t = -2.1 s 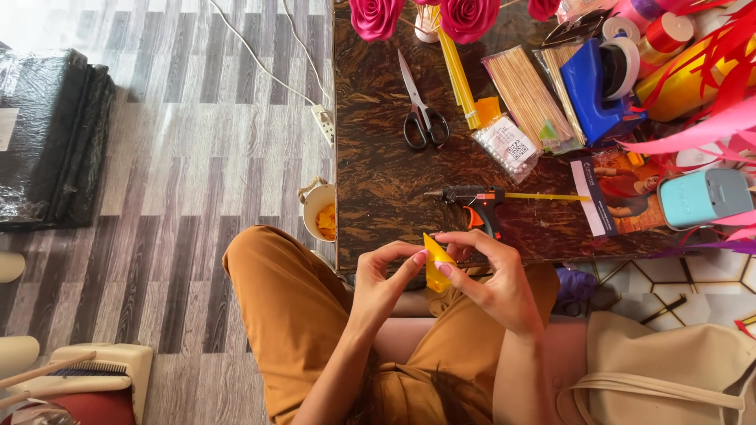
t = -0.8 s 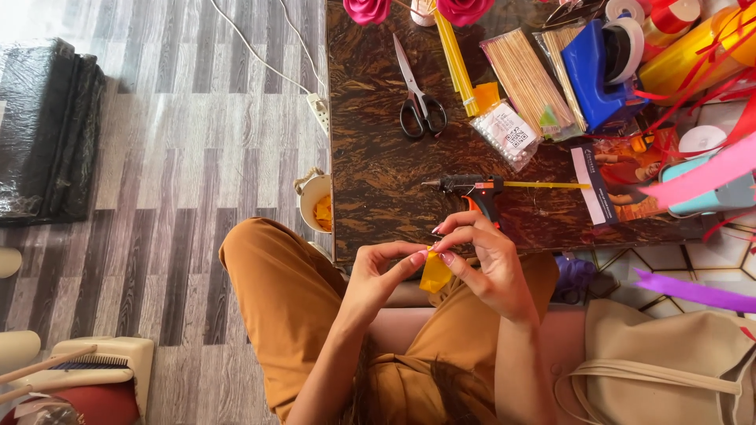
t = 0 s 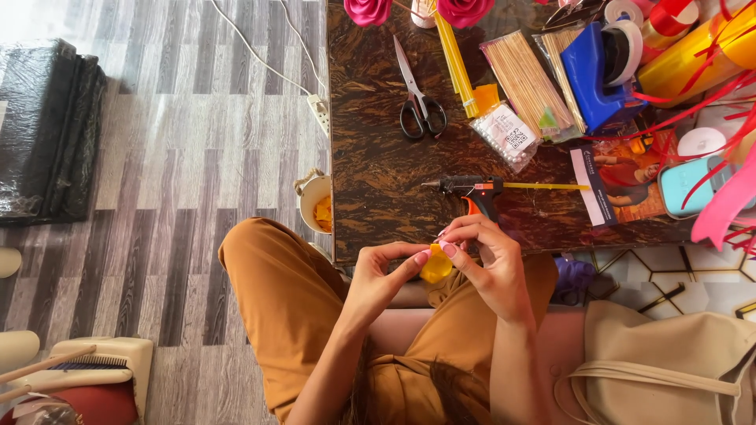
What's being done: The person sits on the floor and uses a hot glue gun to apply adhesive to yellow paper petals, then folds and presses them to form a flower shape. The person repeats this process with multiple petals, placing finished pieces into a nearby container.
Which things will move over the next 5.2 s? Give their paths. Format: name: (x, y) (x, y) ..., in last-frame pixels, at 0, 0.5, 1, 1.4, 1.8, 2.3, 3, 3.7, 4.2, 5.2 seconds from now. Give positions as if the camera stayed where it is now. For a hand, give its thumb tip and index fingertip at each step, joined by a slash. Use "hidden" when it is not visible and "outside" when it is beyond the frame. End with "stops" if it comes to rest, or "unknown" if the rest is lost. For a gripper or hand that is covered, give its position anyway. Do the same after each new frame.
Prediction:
folded yellow ribbon petal: (436, 266) (433, 272) (436, 274) (367, 236) (309, 197) hidden hidden hidden hidden hidden
yellow ribbon petal piece: hidden hidden hidden hidden hidden hidden hidden (513, 93) (512, 140) (375, 212)
left hand: (428, 259)/(435, 250) (430, 260)/(432, 256) (438, 262)/(437, 260) (359, 230)/(361, 230) (304, 191)/(302, 192) (305, 203)/(294, 200) (373, 273)/(366, 262) (375, 283)/(364, 277) (390, 306)/(375, 321) (386, 212)/(394, 207)
right hand: (441, 246)/(441, 243) (434, 250)/(434, 247) (438, 253)/(438, 255) (518, 265)/(511, 268) (515, 293)/(508, 310) (491, 292)/(496, 293) (538, 150)/(539, 134) (526, 82)/(528, 78) (543, 118)/(544, 113) (466, 215)/(500, 207)

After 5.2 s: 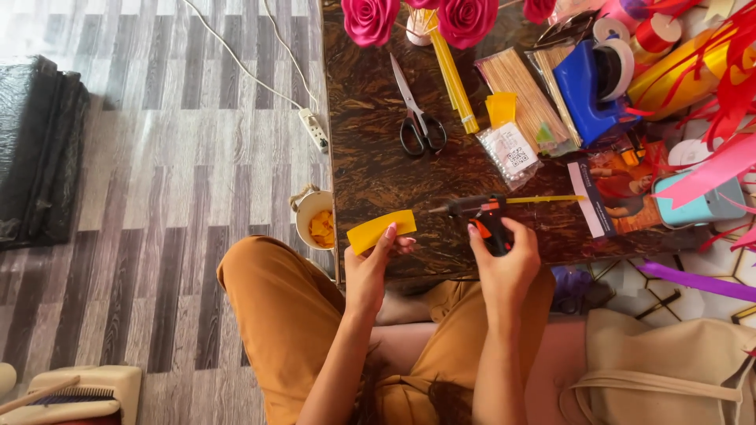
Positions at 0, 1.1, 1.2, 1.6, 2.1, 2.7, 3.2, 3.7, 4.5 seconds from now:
black and orange hot glue gun: (482, 209) (487, 213) (488, 213) (486, 211) (484, 205) (469, 202) stops
yellow ribbon petal piece: (380, 231) (403, 230) (403, 229) (405, 230) (410, 239) (400, 241) (404, 259) (402, 265) (411, 269)
left hand: (392, 231)/(399, 225) (407, 228)/(417, 242) (408, 228)/(417, 242) (409, 230)/(416, 236) (413, 236)/(420, 243) (405, 238)/(420, 247) (430, 255)/(433, 247) (430, 256)/(433, 249) (439, 267)/(444, 265)
right hand: (471, 231)/(505, 222) (483, 229)/(503, 221) (484, 229)/(504, 221) (483, 228)/(503, 221) (473, 222)/(500, 216) (476, 230)/(490, 221) (439, 252)/(444, 245) (443, 261)/(439, 255) (451, 261)/(447, 254)

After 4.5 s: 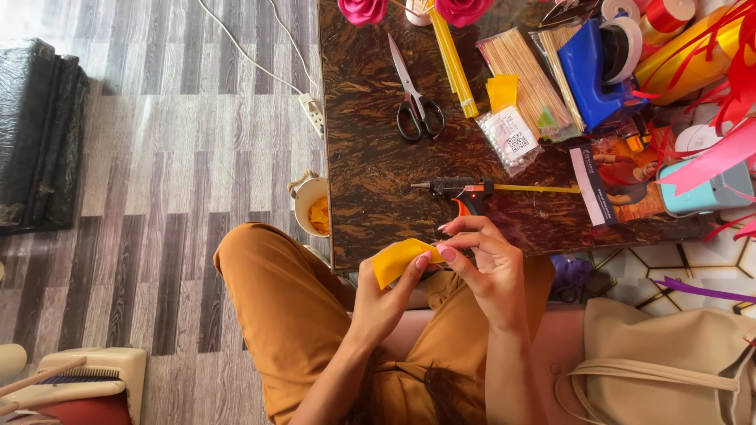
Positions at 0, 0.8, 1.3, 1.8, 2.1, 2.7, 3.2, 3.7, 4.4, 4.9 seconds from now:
black and orange hot glue gun: (465, 190) (465, 190) (471, 192) (469, 218) (471, 218) (475, 219) (476, 219) (474, 220) (472, 224) (489, 205)
yellow ribbon petal piece: (403, 257) (387, 240) (368, 233) (406, 239) (406, 235) (382, 226) (382, 226) stops
left hand: (430, 256)/(437, 254) (417, 241)/(417, 239) (392, 227)/(397, 220) (442, 247)/(433, 235) (429, 243)/(431, 243) (398, 227)/(410, 235) (397, 228)/(409, 234) (398, 229)/(408, 232) (396, 231)/(402, 229) (393, 231)/(402, 239)
right hand: (443, 249)/(440, 242) (459, 214)/(470, 209) (463, 214)/(494, 206) (443, 246)/(465, 220) (442, 247)/(464, 219) (463, 237)/(483, 230) (465, 237)/(486, 229) (465, 238)/(486, 230) (466, 238)/(485, 236) (475, 223)/(509, 216)

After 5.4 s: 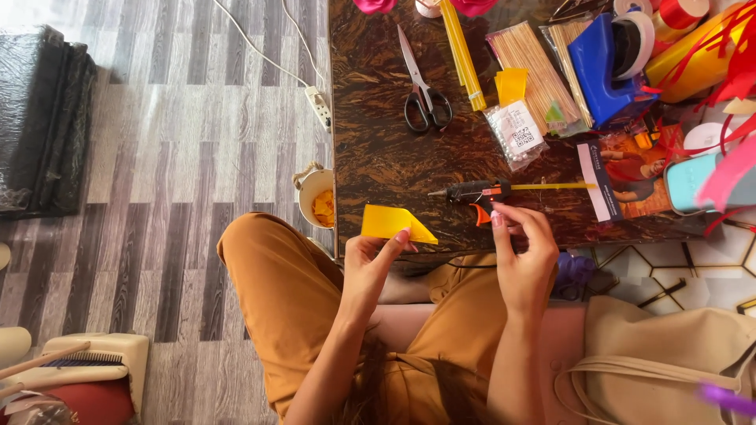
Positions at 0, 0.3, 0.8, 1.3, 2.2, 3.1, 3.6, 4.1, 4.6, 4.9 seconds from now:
yellow ribbon petal piece: (396, 223) (409, 228) (423, 219) (420, 224) (423, 226) (426, 226) (425, 232) stops
left hand: (411, 232)/(414, 248) (425, 237)/(428, 252) (417, 237)/(431, 253) (426, 256)/(439, 260) (428, 261)/(441, 262) (430, 262)/(443, 261) (431, 269)/(444, 271) (430, 277)/(447, 269) (434, 273)/(443, 268) (430, 269)/(440, 270)
right hand: (489, 217)/(495, 207) (447, 249)/(441, 237) (438, 256)/(441, 250) (440, 255)/(443, 252) (441, 256)/(440, 253) (440, 261)/(445, 254) (441, 266)/(448, 259) (441, 271)/(451, 264) stops

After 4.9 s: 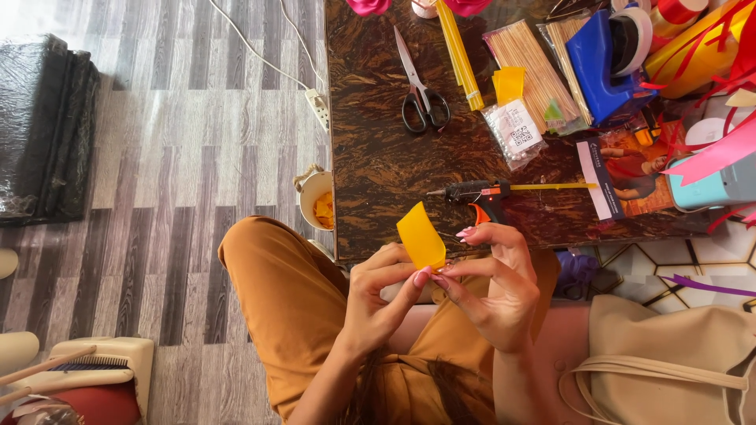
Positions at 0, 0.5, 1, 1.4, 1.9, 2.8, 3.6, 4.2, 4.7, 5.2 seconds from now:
black and orange hot glue gun: (482, 194) (482, 194) (482, 194) (482, 194) (482, 194) (487, 209) (483, 208) (482, 206) (483, 201) (464, 188)
yellow ribbon petal piece: (422, 237) (424, 237) (426, 235) (419, 227) (395, 232) (406, 231) (404, 239) (404, 237) (406, 239) (412, 243)
left hand: (427, 271)/(438, 272) (427, 268)/(434, 277) (430, 269)/(432, 272) (429, 260)/(432, 262) (384, 232)/(392, 239) (396, 228)/(403, 230) (393, 234)/(400, 233) (393, 235)/(399, 231) (395, 237)/(401, 234) (400, 233)/(414, 241)
right hand: (440, 275)/(447, 271) (462, 243)/(451, 234) (444, 250)/(443, 253) (433, 249)/(436, 252) (459, 220)/(476, 221) (474, 230)/(494, 214) (469, 224)/(499, 214) (470, 221)/(499, 213) (471, 219)/(502, 211) (454, 205)/(487, 194)

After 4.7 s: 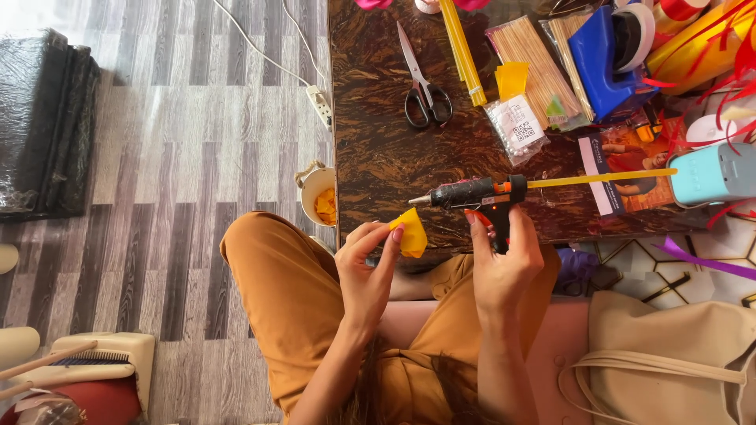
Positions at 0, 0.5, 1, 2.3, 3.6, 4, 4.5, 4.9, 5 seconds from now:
black and orange hot glue gun: (486, 195) (466, 183) (468, 183) (468, 183) (468, 183) (468, 183) (465, 186) (475, 195) (472, 194)
yellow ribbon petal piece: (410, 233) (416, 236) (435, 237) (432, 232) (443, 230) (432, 225) (411, 215) stops
left hand: (399, 231)/(405, 227) (404, 227)/(417, 234) (426, 228)/(438, 234) (428, 205)/(441, 212) (439, 208)/(446, 213) (428, 220)/(435, 224) (400, 215)/(411, 212) (402, 216)/(410, 207) (403, 216)/(411, 206)
right hand: (474, 213)/(504, 205) (456, 200)/(489, 189) (450, 229)/(455, 216) (445, 224)/(435, 221) (448, 234)/(454, 203) (449, 224)/(460, 204) (457, 209)/(489, 197) (466, 215)/(493, 202) (463, 216)/(491, 202)

